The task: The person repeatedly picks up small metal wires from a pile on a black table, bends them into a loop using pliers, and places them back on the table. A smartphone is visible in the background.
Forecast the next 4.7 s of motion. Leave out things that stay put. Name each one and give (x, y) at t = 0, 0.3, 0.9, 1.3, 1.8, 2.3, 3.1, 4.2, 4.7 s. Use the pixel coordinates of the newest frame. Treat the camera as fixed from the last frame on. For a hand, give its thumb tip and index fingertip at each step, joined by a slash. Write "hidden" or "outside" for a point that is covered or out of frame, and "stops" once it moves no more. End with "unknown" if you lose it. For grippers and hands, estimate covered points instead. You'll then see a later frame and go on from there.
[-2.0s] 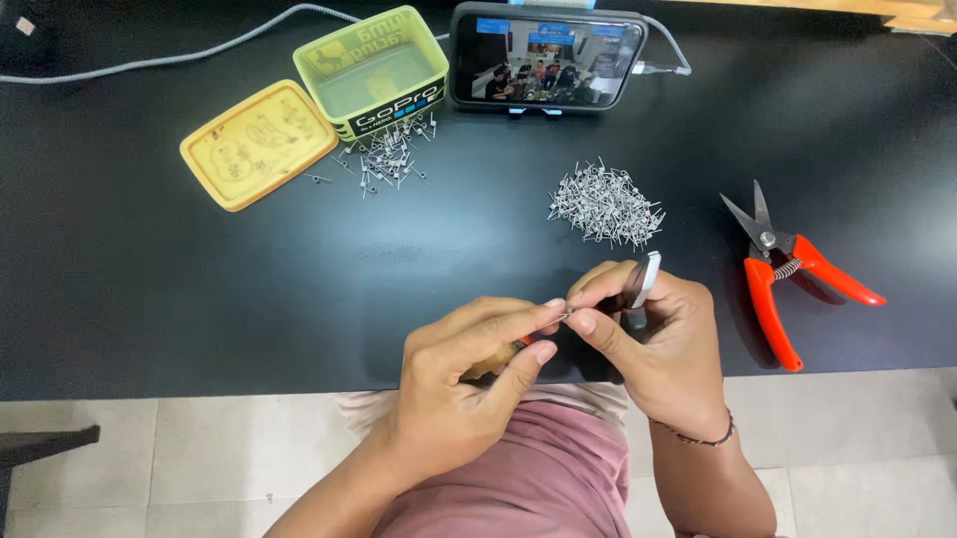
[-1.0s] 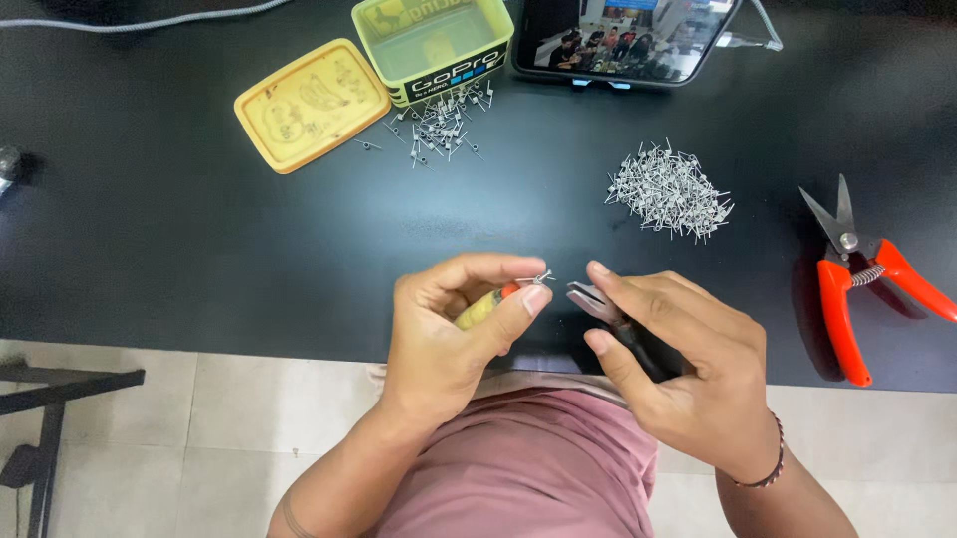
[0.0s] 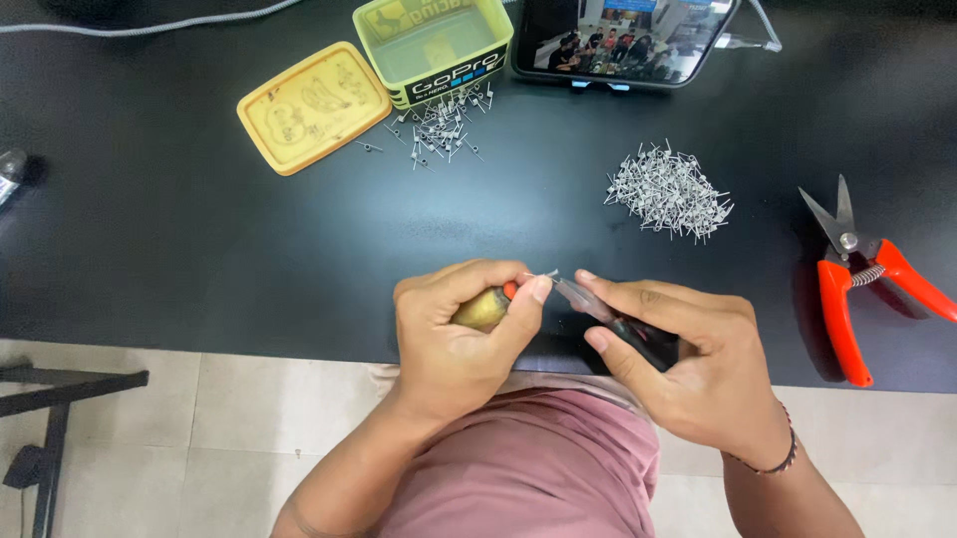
black-handled pliers: (616, 321) (631, 326) (611, 314) (612, 311) (619, 312) (621, 313) (626, 321) (655, 326) (686, 297)
wooden-handled awl with orange collar: (487, 305) (492, 310) (487, 304) (498, 300) (514, 288) (497, 294) (501, 306) (515, 415) (463, 297)
small metal wire: (549, 278) (553, 286) (546, 269) (551, 258) (557, 263) (566, 270) (567, 281) (566, 466) hidden
left hand: (542, 279)/(534, 295) (543, 286)/(534, 256) (541, 290)/(549, 264) (533, 262)/(544, 244) (534, 263)/(548, 254) (547, 273)/(554, 268) (555, 286)/(558, 274) (561, 467)/(570, 400) (515, 283)/(515, 268)
right hand: (589, 332)/(586, 279) (601, 332)/(600, 279) (581, 319)/(583, 272) (590, 323)/(587, 271) (593, 322)/(591, 276) (598, 323)/(596, 278) (600, 328)/(596, 282) (628, 332)/(626, 286) (666, 296)/(667, 262)

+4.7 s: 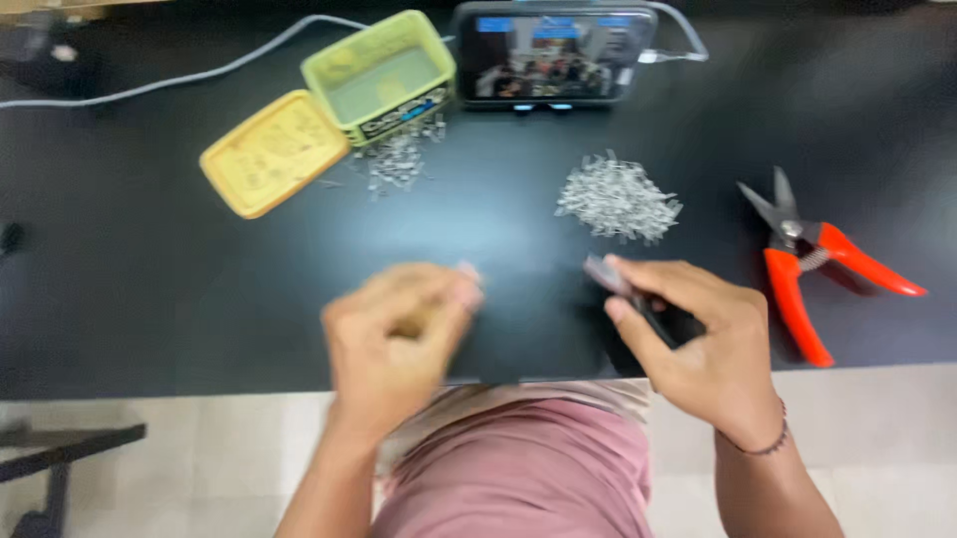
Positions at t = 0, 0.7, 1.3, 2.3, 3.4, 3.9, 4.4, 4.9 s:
black-handled pliers: (632, 297) (711, 262) (701, 276) (578, 332) (574, 333) (564, 326) (559, 321) (563, 319)
wooden-handled awl with orange collar: (419, 317) (433, 297) (486, 322) (448, 327) (444, 328) (431, 322) (438, 326) (453, 309)
small metal wire: hidden (672, 258) (661, 264) (502, 290) (503, 300) (485, 280) (493, 283) (499, 273)
left hand: (468, 299)/(465, 285) (470, 279)/(460, 237) (528, 316)/(532, 269) (494, 305)/(501, 289) (493, 305)/(490, 312) (470, 295)/(489, 276) (488, 303)/(493, 279) (483, 282)/(479, 265)
right hand: (615, 298)/(611, 266) (698, 258)/(679, 257) (678, 271)/(670, 278) (552, 337)/(544, 292) (550, 348)/(541, 300) (539, 331)/(535, 293) (533, 328)/(529, 289) (543, 328)/(538, 288)

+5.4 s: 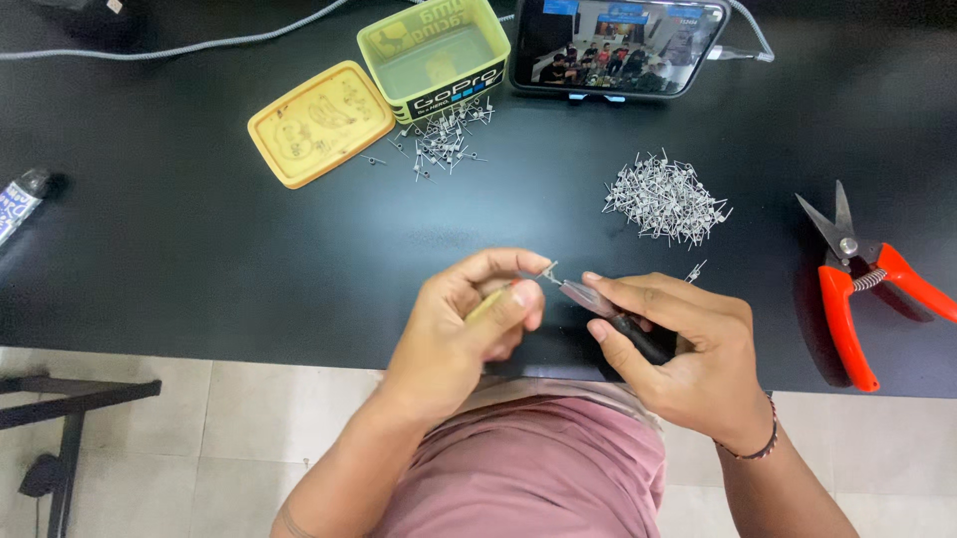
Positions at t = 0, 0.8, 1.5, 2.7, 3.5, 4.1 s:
black-handled pliers: (616, 318) (620, 321) (708, 292) (783, 269) (731, 318) (639, 334)
wooden-handled awl with orange collar: (486, 306) (497, 315) (452, 270) (523, 314) (567, 356) (497, 318)
small metal wire: (552, 275) (557, 279) (499, 209) hidden hidden hidden
small metal wire: (697, 271) (697, 271) hidden (724, 254) (656, 311) (556, 288)
left hand: (531, 289)/(546, 274) (549, 301)/(547, 272) (482, 238)/(476, 249) (567, 309)/(566, 267) (615, 349)/(639, 308) (547, 298)/(545, 256)
right hand: (591, 321)/(586, 285) (593, 326)/(587, 286) (689, 289)/(688, 259) (731, 246)/(726, 249) (634, 322)/(663, 316) (617, 339)/(604, 287)

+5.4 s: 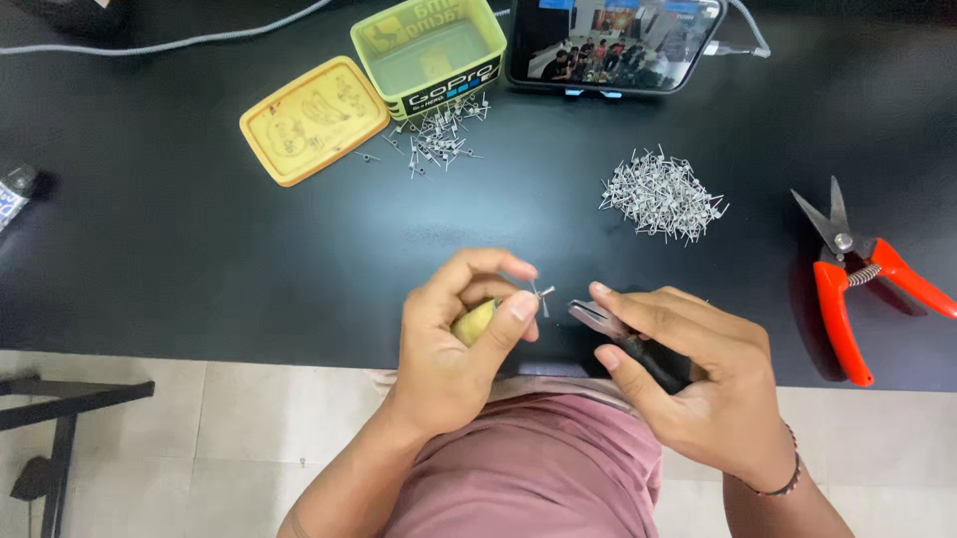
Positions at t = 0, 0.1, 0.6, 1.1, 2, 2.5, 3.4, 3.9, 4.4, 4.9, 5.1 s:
black-handled pliers: (627, 338) (626, 338) (606, 323) (609, 318) (622, 320) (619, 321) (621, 325) (635, 330) (620, 320) stops
wooden-handled awl with orange collar: (478, 320) (480, 318) (482, 317) (489, 316) (512, 310) (509, 316) (496, 318) (485, 306) (487, 309) stops
small metal wire: (540, 296) (541, 294) (538, 279) (546, 271) (558, 280) stops
left hand: (528, 298)/(529, 278) (529, 296)/(523, 267) (538, 301)/(542, 272) (526, 273)/(535, 258) (537, 282)/(546, 274) (545, 291)/(542, 271) (552, 300)/(550, 280) (536, 280)/(548, 280) (540, 287)/(547, 280) (551, 301)/(550, 289) (541, 293)/(560, 294)
right hand: (597, 347)/(597, 296) (594, 345)/(592, 294) (575, 328)/(579, 283) (587, 332)/(583, 284) (597, 331)/(590, 286) (595, 330)/(584, 288) (599, 338)/(589, 293) (616, 342)/(607, 291) (595, 327)/(593, 280) stops

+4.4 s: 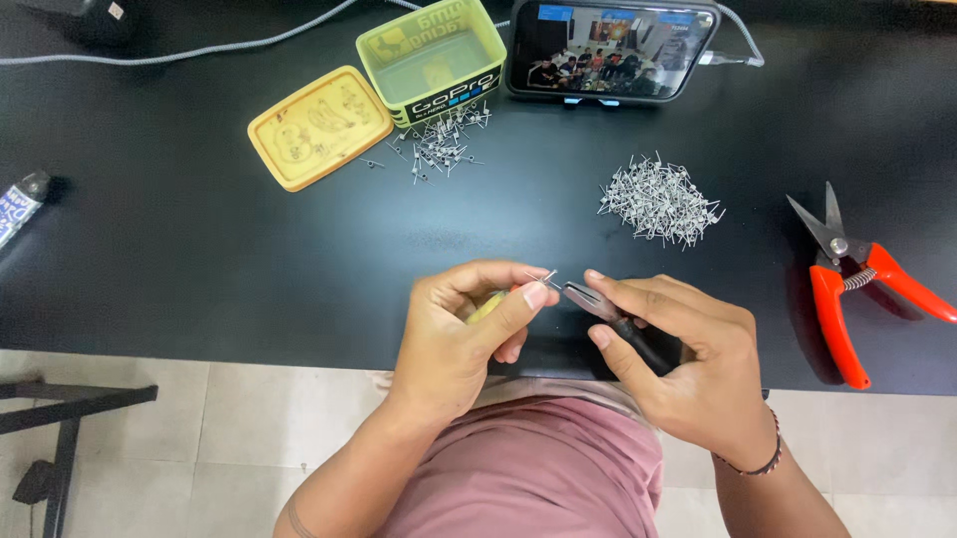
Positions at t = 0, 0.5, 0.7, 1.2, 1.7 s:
black-handled pliers: (618, 320) (617, 323) (616, 324) (640, 356) (714, 336)
wooden-handled awl with orange collar: (487, 309) (492, 313) (488, 315) (492, 336) (446, 313)
small metal wire: (552, 282) (556, 289) (555, 286) (556, 327) hidden
left hand: (539, 288)/(545, 281) (550, 301)/(549, 290) (540, 294)/(558, 295) (539, 325)/(549, 326) (498, 268)/(509, 291)
right hand: (593, 327)/(591, 281) (589, 331)/(588, 285) (591, 330)/(588, 287) (607, 365)/(605, 310) (690, 325)/(699, 288)

